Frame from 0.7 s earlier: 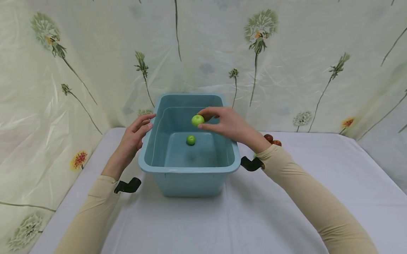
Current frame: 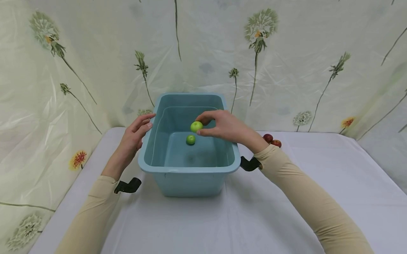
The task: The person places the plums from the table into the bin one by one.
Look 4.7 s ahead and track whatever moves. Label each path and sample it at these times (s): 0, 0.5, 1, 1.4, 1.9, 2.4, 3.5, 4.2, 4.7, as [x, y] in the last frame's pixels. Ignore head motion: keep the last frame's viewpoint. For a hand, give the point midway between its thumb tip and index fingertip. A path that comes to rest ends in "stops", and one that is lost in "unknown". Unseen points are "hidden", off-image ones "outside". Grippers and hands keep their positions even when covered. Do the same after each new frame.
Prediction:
green plum: [196, 127] [196, 166] hidden hidden hidden hidden hidden hidden hidden
right hand: [204, 129] [206, 124] [221, 116] [229, 116] [242, 120] [255, 126] [265, 147] [266, 152] [265, 156]

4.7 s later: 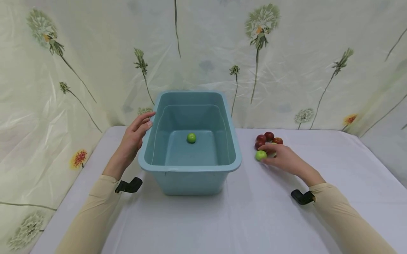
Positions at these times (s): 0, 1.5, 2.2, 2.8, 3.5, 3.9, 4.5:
green plum: [261, 156] [257, 150] [254, 147] [250, 144] [249, 132] [247, 125] [244, 117]
right hand: [266, 154] [262, 150] [259, 147] [255, 143] [254, 131] [253, 125] [249, 118]

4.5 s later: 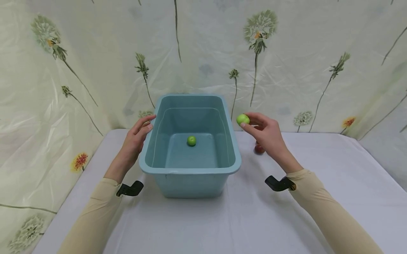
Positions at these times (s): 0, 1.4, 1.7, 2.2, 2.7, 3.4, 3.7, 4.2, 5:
green plum: [243, 120] [220, 111] [212, 111] [199, 119] [195, 128] [194, 135] [212, 167] stops
right hand: [249, 120] [228, 112] [220, 112] [207, 121] [202, 130] [201, 137] [202, 135] [202, 131] [212, 119]

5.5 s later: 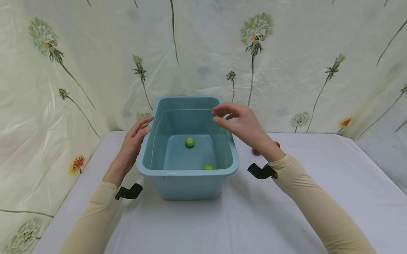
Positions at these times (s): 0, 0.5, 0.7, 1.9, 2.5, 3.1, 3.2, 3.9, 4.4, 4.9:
right hand: [222, 117] [234, 116] [239, 117] [258, 131] [264, 139] [269, 147] [269, 148] [275, 148] stops

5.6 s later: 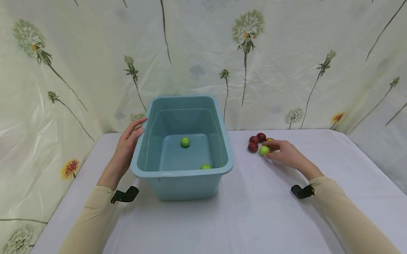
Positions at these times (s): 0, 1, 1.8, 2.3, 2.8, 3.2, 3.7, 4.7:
green plum: [264, 150] [259, 143] [252, 136] [247, 128] [242, 120] [238, 114] [230, 109] [207, 107]
right hand: [269, 150] [264, 143] [257, 135] [253, 128] [249, 120] [245, 115] [237, 109] [214, 108]

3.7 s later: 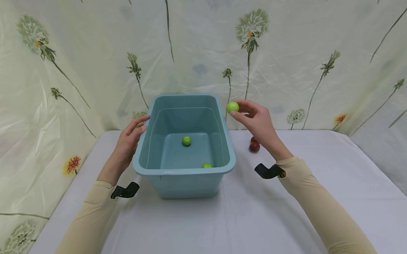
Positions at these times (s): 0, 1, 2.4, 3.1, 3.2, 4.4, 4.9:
green plum: [233, 108] [210, 106] [191, 125] [185, 153] stops
right hand: [239, 109] [217, 107] [198, 127] [203, 123] [205, 122] [242, 114] [255, 119]

